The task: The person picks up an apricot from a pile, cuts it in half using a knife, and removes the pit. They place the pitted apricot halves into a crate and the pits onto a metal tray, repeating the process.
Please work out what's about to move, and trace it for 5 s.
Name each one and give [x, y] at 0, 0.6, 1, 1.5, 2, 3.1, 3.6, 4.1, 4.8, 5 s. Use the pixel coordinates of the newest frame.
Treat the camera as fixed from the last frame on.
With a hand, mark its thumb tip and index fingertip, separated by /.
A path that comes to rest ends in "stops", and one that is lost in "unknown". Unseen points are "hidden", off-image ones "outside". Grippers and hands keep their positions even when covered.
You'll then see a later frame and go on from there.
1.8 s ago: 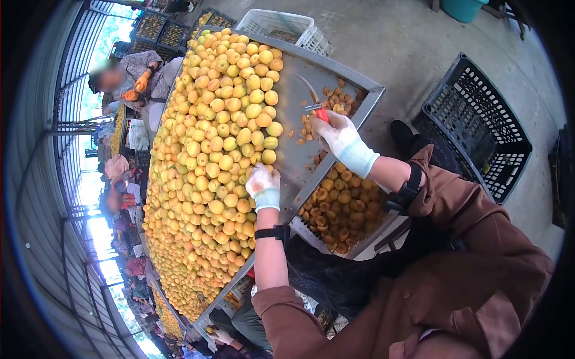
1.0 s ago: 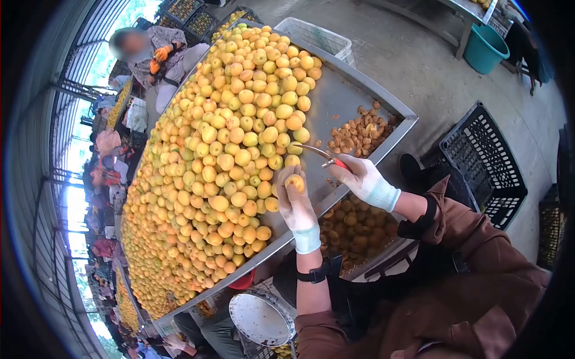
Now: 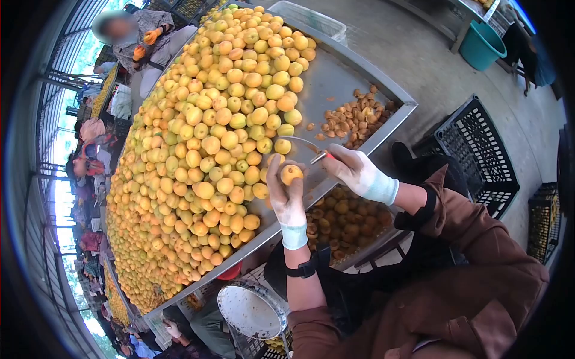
curved knife with red handle: [323, 154] [322, 156] [323, 160] [322, 159] [323, 142] [321, 169] [324, 158] [324, 151] [323, 152] [328, 141]
yellow-orange apricot: [291, 175] [309, 175] [311, 175] [311, 172] [297, 172] [311, 178] [315, 172] [300, 169] [329, 175] [330, 176]
left hand: [295, 180]/[279, 157] [317, 182]/[300, 165] [319, 182]/[305, 164] [319, 176]/[302, 163] [296, 174]/[286, 160] [317, 182]/[308, 167] [323, 176]/[308, 160] [300, 171]/[291, 159] [334, 181]/[319, 163] [337, 182]/[323, 164]
right hand: [327, 167]/[326, 163] [327, 165]/[328, 161] [329, 171]/[331, 161] [327, 158]/[331, 180] [327, 147]/[328, 165] [326, 176]/[332, 167] [327, 157]/[336, 178] [326, 151]/[335, 174] [330, 159]/[333, 149] [335, 151]/[339, 141]

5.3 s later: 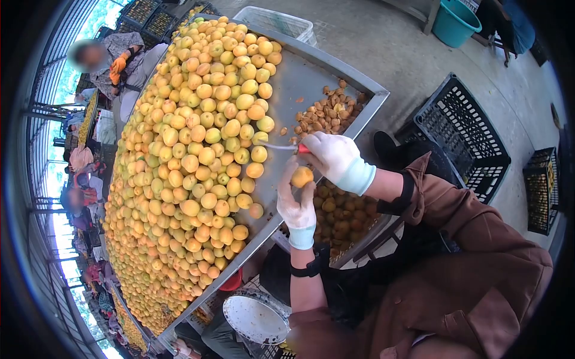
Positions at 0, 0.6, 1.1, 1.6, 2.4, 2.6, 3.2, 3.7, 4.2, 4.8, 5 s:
curved knife with red handle: [298, 148] [293, 174] [296, 177] [293, 186] [294, 181] [292, 182] [291, 182] [302, 158] [301, 163] [301, 204] [315, 160]
yellow-orange apricot: [302, 177] [252, 183] [255, 183] [265, 186] [276, 178] [276, 180] [277, 179] [298, 177] [292, 186] [252, 200] [262, 195]
left hand: [309, 180]/[292, 165] [254, 187]/[243, 177] [261, 187]/[243, 180] [253, 193]/[261, 179] [271, 183]/[277, 170] [265, 186]/[280, 173] [273, 181]/[279, 172] [309, 182]/[289, 169] [299, 183]/[291, 176] [239, 202]/[251, 185] [240, 197]/[261, 183]
right hand: [304, 154]/[309, 144] [296, 187]/[303, 176] [298, 186]/[309, 174] [295, 193]/[304, 181] [295, 188]/[304, 176] [294, 190]/[302, 176] [296, 192]/[294, 192] [299, 179]/[297, 167] [299, 180]/[298, 179] [305, 225]/[292, 204] [305, 178]/[303, 177]

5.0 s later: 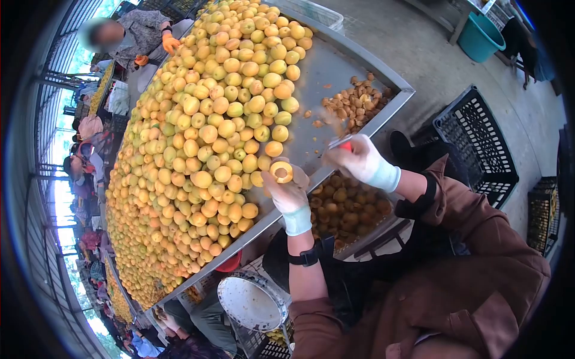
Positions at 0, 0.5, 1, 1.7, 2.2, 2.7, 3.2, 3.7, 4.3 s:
curved knife with red handle: [341, 142] [361, 136] [359, 132] [348, 122] [381, 93] [400, 78] [406, 78] [375, 101] [365, 116]
yellow-orange apricot: [281, 172] [300, 168] [305, 167] [300, 159] [297, 135] [349, 203] hidden hidden hidden
brown apricot pit: [280, 172] [300, 168] [305, 168] [298, 160] hidden hidden hidden hidden hidden
greenish-yellow apricot: hidden hidden hidden hidden hidden hidden [261, 182] [321, 158] hidden
left hand: [259, 172]/[282, 161] [276, 165]/[302, 165] [294, 160]/[303, 156] [280, 149]/[294, 149] [310, 125]/[304, 126] [335, 199]/[327, 192] [274, 186]/[263, 194] [324, 176]/[323, 148] [373, 167]/[371, 154]
right hand: [330, 159]/[327, 158] [333, 150]/[329, 146] [335, 147]/[330, 144] [323, 127]/[323, 133] [361, 87]/[356, 92] [391, 79]/[380, 95] [392, 80]/[396, 97] [366, 109]/[366, 124] [358, 127]/[356, 127]

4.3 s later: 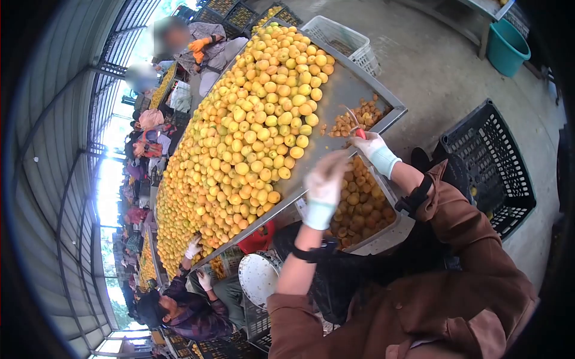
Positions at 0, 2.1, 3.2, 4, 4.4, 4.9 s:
curved knife with red handle: [358, 130] [344, 146] [339, 146] [337, 148] [328, 146] [337, 130]
left hand: [341, 165]/[342, 156] [327, 127]/[337, 122] [295, 167]/[286, 175] [292, 173]/[276, 169] [292, 170]/[280, 171] [279, 154]/[294, 148]
right hand: [349, 138]/[353, 139] [340, 152]/[341, 153] [337, 156]/[340, 156] [333, 155]/[332, 153] [327, 153]/[330, 155] [331, 139]/[332, 137]

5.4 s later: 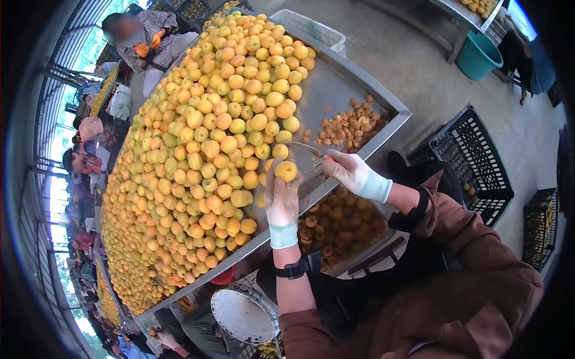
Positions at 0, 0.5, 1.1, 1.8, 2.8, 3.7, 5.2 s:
curved knife with red handle: [323, 158] [318, 164] [321, 160] [328, 144] [324, 179] [318, 186] [320, 185]
yellow apricot: [286, 171] [302, 175] [305, 174] [297, 169] [281, 176] [294, 181] [306, 177]
left hand: [278, 178]/[280, 158] [294, 179]/[295, 165] [311, 179]/[297, 166] [303, 176]/[290, 159] [280, 179]/[273, 166] [277, 185]/[293, 173] [293, 179]/[312, 173]
right hand: [325, 164]/[326, 165] [320, 172]/[321, 169] [322, 165]/[325, 171] [330, 146]/[331, 169] [322, 191]/[333, 182] [315, 196]/[328, 187] [316, 194]/[327, 186]

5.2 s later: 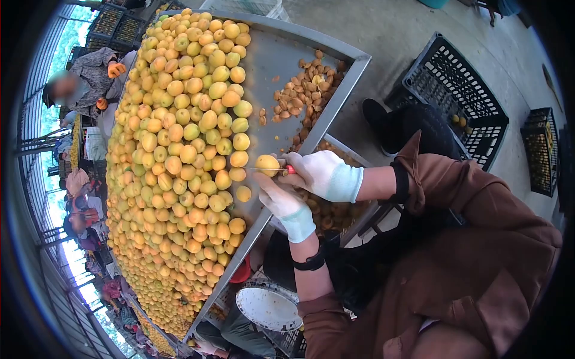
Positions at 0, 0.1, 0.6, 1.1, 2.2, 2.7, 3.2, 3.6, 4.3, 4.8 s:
curved knife with red handle: [286, 169] [285, 168] [285, 172] [283, 170] [282, 169] [288, 141] [292, 125] [288, 126] [299, 127] [289, 158]
yellow apricot: [267, 165] [266, 166] [251, 170] [258, 169] [262, 165] [288, 163] [268, 180] [265, 190] [258, 181] [271, 172]
left hand: [252, 174]/[273, 158] [252, 172]/[272, 158] [242, 173]/[259, 164] [239, 175]/[263, 163] [262, 165]/[260, 165] [292, 167]/[271, 154] [272, 180]/[260, 173] [245, 188]/[268, 176] [244, 181]/[253, 168] [264, 175]/[264, 176]
right hand: [284, 180]/[295, 166] [283, 180]/[294, 166] [286, 182]/[299, 172] [285, 179]/[299, 169] [293, 184]/[288, 186] [286, 163]/[286, 157] [285, 134]/[280, 153] [279, 140]/[286, 155] [292, 142]/[295, 155] [283, 178]/[282, 169]

